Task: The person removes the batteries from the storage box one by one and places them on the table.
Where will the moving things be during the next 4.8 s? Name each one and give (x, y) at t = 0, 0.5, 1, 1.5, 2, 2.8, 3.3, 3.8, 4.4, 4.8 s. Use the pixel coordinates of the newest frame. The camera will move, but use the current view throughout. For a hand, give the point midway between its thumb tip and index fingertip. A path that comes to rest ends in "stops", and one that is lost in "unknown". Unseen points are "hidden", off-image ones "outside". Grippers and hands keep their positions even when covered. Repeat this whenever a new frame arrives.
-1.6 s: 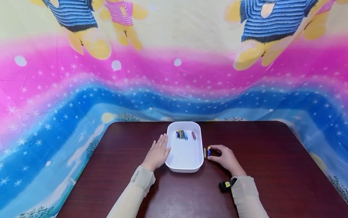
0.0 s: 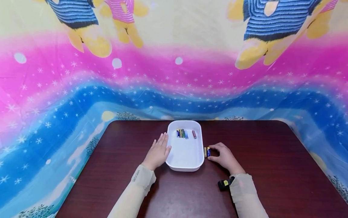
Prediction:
right hand: (210, 152) (210, 152) (210, 152) (211, 152) (213, 147) (214, 138) (208, 132) (202, 127) (191, 123) (186, 123)

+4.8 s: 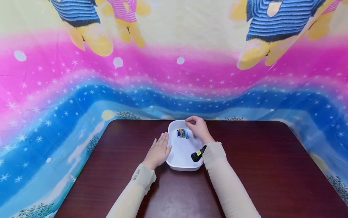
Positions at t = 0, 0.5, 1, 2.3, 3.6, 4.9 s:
right hand: (187, 122) (181, 125) (180, 129) (179, 133) stops

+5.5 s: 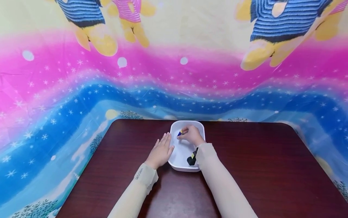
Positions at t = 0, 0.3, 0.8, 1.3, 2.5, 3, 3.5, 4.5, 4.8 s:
blue and yellow battery: (179, 134) (180, 134) (180, 134) (183, 135) (197, 136) (202, 138) (207, 140) (214, 146) (215, 148)
right hand: (181, 135) (181, 135) (181, 136) (185, 137) (199, 138) (204, 139) (209, 141) (217, 146) (217, 148)

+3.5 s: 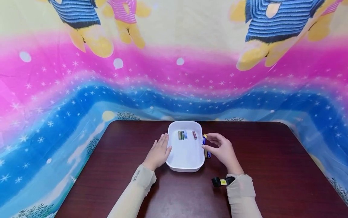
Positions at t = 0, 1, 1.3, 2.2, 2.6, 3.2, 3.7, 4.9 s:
blue and yellow battery: (204, 140) (212, 146) (213, 148) (213, 151) stops
right hand: (206, 141) (214, 146) (215, 148) (215, 151) stops

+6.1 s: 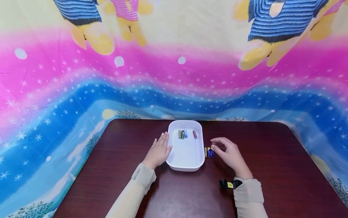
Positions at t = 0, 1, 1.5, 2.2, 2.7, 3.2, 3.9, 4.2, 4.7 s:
right hand: (213, 144) (201, 131) (195, 127) (188, 124) (183, 126) (182, 128) (181, 131) stops

